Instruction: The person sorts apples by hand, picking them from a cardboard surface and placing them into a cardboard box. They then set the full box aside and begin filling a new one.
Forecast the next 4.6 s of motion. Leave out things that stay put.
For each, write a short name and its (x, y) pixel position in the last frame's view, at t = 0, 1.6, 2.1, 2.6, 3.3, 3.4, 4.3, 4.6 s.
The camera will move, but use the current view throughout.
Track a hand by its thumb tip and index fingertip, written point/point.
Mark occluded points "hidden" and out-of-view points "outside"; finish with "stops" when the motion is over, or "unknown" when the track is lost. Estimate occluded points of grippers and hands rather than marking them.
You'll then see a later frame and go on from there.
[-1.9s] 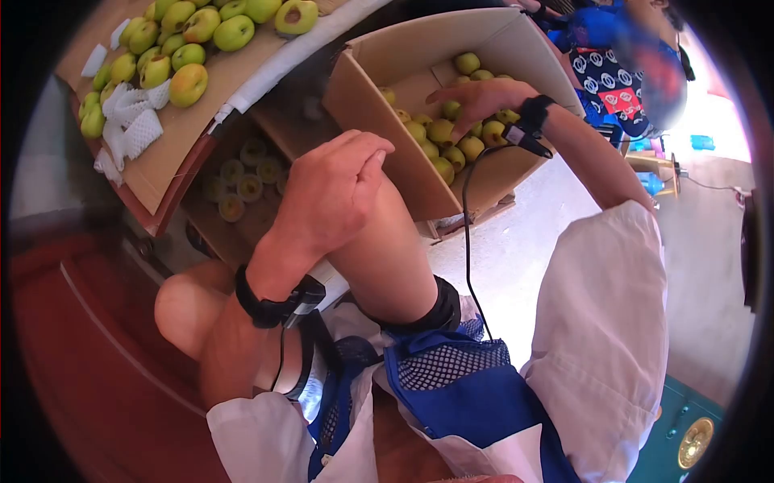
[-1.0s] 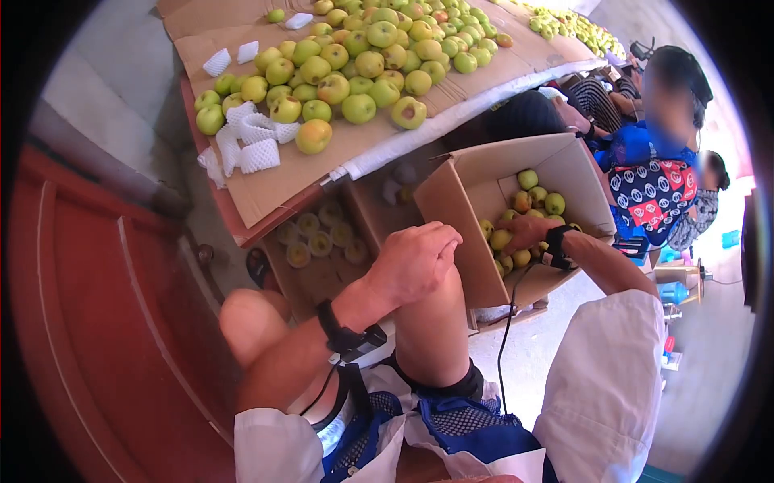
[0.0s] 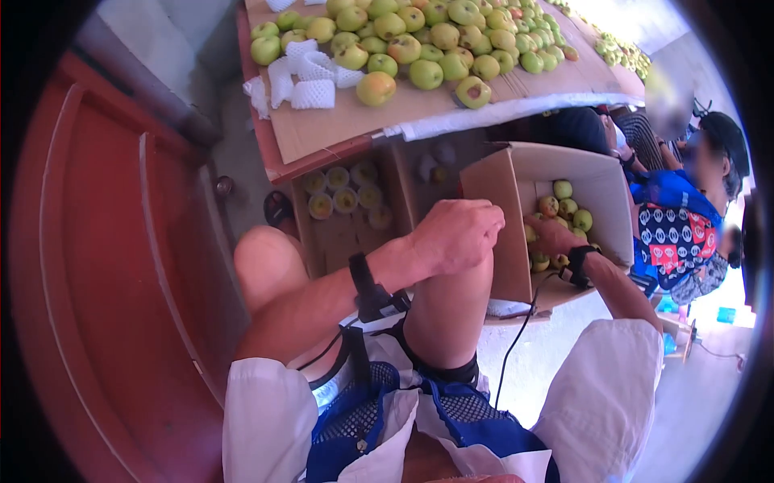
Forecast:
pair of yellow-green apples: (576, 215) (576, 215) (576, 215) (573, 205) (561, 206) stops
left hand: (493, 227)/(496, 226) (496, 221)/(503, 217) (505, 229)/(512, 228) stops
right hand: (530, 250)/(522, 221) (567, 27)/(556, 26) (576, 201)/(578, 197) (561, 203)/(566, 203) (557, 210)/(563, 199) (557, 211)/(562, 197) stops

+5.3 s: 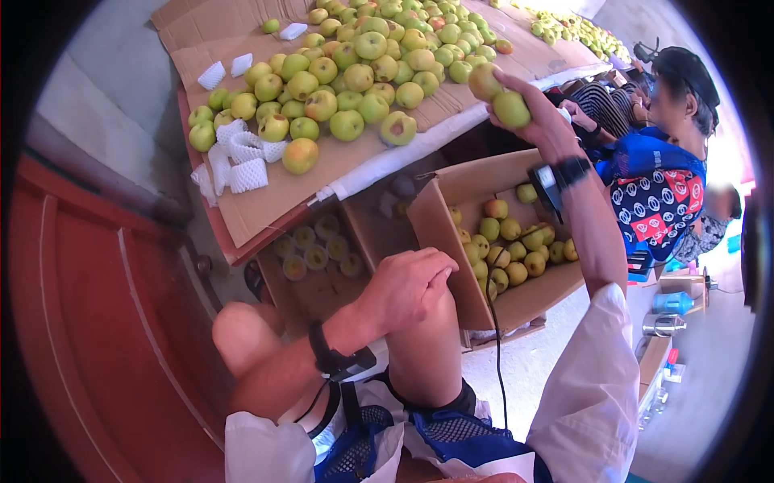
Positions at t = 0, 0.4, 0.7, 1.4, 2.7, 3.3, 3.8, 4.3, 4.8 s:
pair of yellow-green apples: (499, 97) (455, 9) hidden hidden hidden hidden hidden hidden hidden
pair of green and blushed apples: (492, 219) (492, 219) (492, 219) (492, 215) (500, 220) (465, 63) (432, 27) hidden hidden
right hand: (494, 73)/(488, 83) outside/(461, 2) (521, 33)/(509, 28) (485, 241)/(485, 199) (506, 245)/(492, 210) (462, 53)/(461, 48) (458, 7)/(452, 10) (480, 19)/(474, 19) (481, 35)/(478, 27)

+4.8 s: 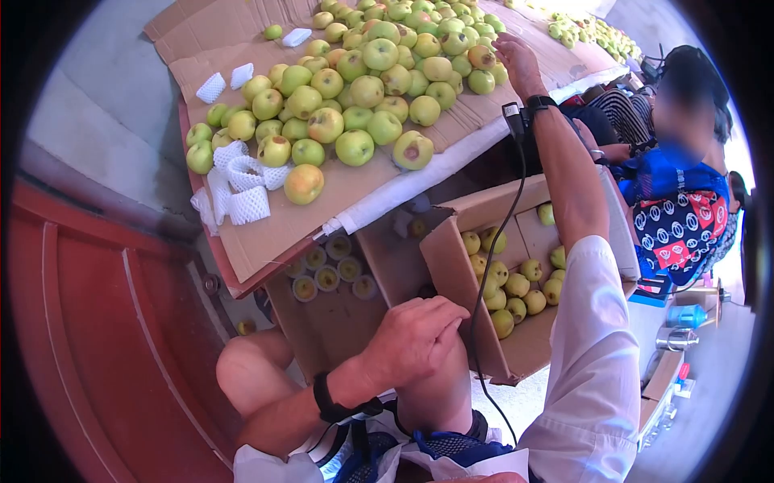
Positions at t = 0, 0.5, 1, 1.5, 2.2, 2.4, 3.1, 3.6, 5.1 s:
pair of yellow apples: (483, 242) (483, 242) (483, 242) (473, 243) (484, 257) (483, 256) (482, 263) (502, 264) hidden
left hand: (453, 323)/(462, 315) (449, 323)/(459, 318) (458, 325)/(469, 320) (463, 325)/(471, 320) (469, 323)/(478, 319) (469, 322)/(478, 318) (466, 322)/(476, 318) (461, 325)/(472, 320) (457, 319)/(467, 314)
right hand: (500, 42)/(496, 32) (565, 95)/(549, 91) (510, 244)/(506, 223) (463, 248)/(463, 226) (477, 253)/(466, 235) (474, 249)/(468, 234) (478, 281)/(457, 246) (504, 274)/(491, 240) (541, 75)/(530, 73)

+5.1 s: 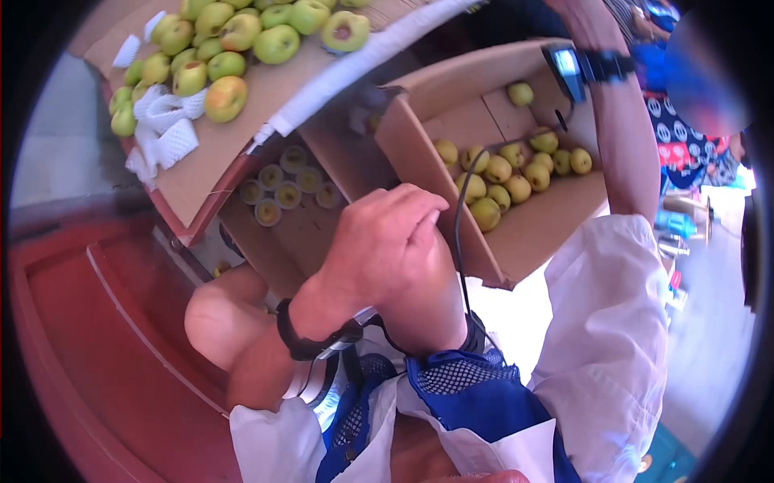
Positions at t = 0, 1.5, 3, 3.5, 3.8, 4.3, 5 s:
pair of yellow apples: (460, 156) (450, 169) (552, 72) outside outside hidden hidden
right hand: outside (426, 178)/(418, 160) (530, 77)/(480, 30) outside outside (513, 60)/(498, 58) (564, 142)/(573, 144)

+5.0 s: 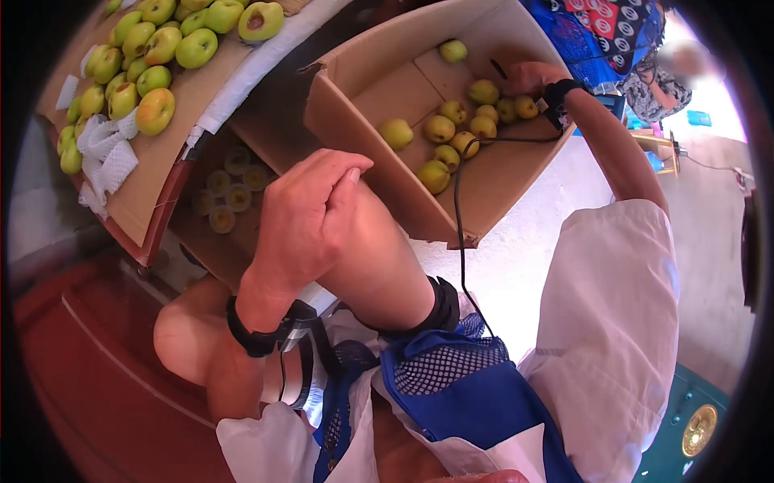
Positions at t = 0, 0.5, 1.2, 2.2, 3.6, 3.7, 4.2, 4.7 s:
pair of blemished yellow-green apples: (530, 106) (521, 98) (506, 109) (479, 117) (431, 108) (428, 103) (429, 67) hidden
right hand: (505, 89)/(515, 89) (515, 104)/(515, 98) (515, 109)/(510, 107) (464, 111)/(465, 106) (416, 102)/(426, 87) (419, 101)/(425, 90) (451, 83)/(449, 68) outside

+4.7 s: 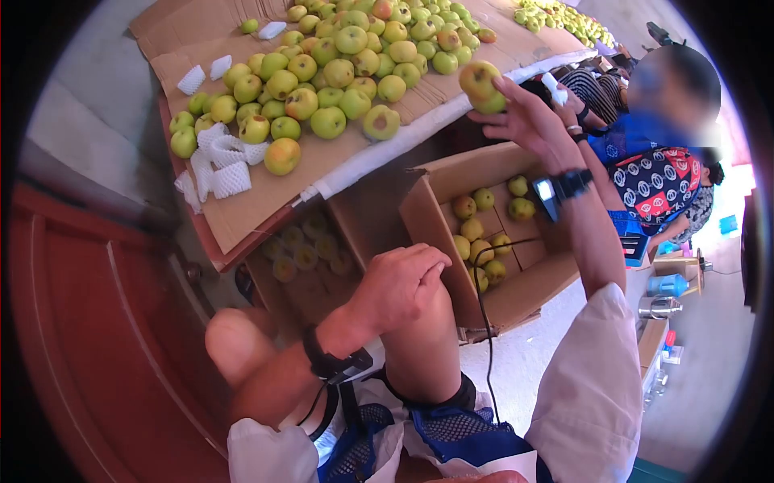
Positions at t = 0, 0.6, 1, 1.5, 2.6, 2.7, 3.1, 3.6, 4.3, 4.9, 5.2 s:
pair of green apples, one bruised: (520, 198) (520, 198) (520, 198) (517, 199) (519, 199) (518, 206) (525, 207) (448, 10) hidden hidden hidden
left hand: (435, 268)/(444, 263) (431, 262)/(438, 256) (432, 261)/(441, 258) (433, 259)/(441, 257) (421, 295)/(432, 288) (421, 297)/(432, 290) (425, 284)/(435, 278) (428, 264)/(437, 259) stops
right hand: (495, 80)/(479, 80) outside (526, 175)/(518, 169) (508, 203)/(522, 167) (513, 184)/(530, 174) (512, 191)/(528, 187) (524, 181)/(508, 181) outside/(447, 1) (511, 150)/(501, 147) (456, 220)/(466, 191) (464, 217)/(468, 189)

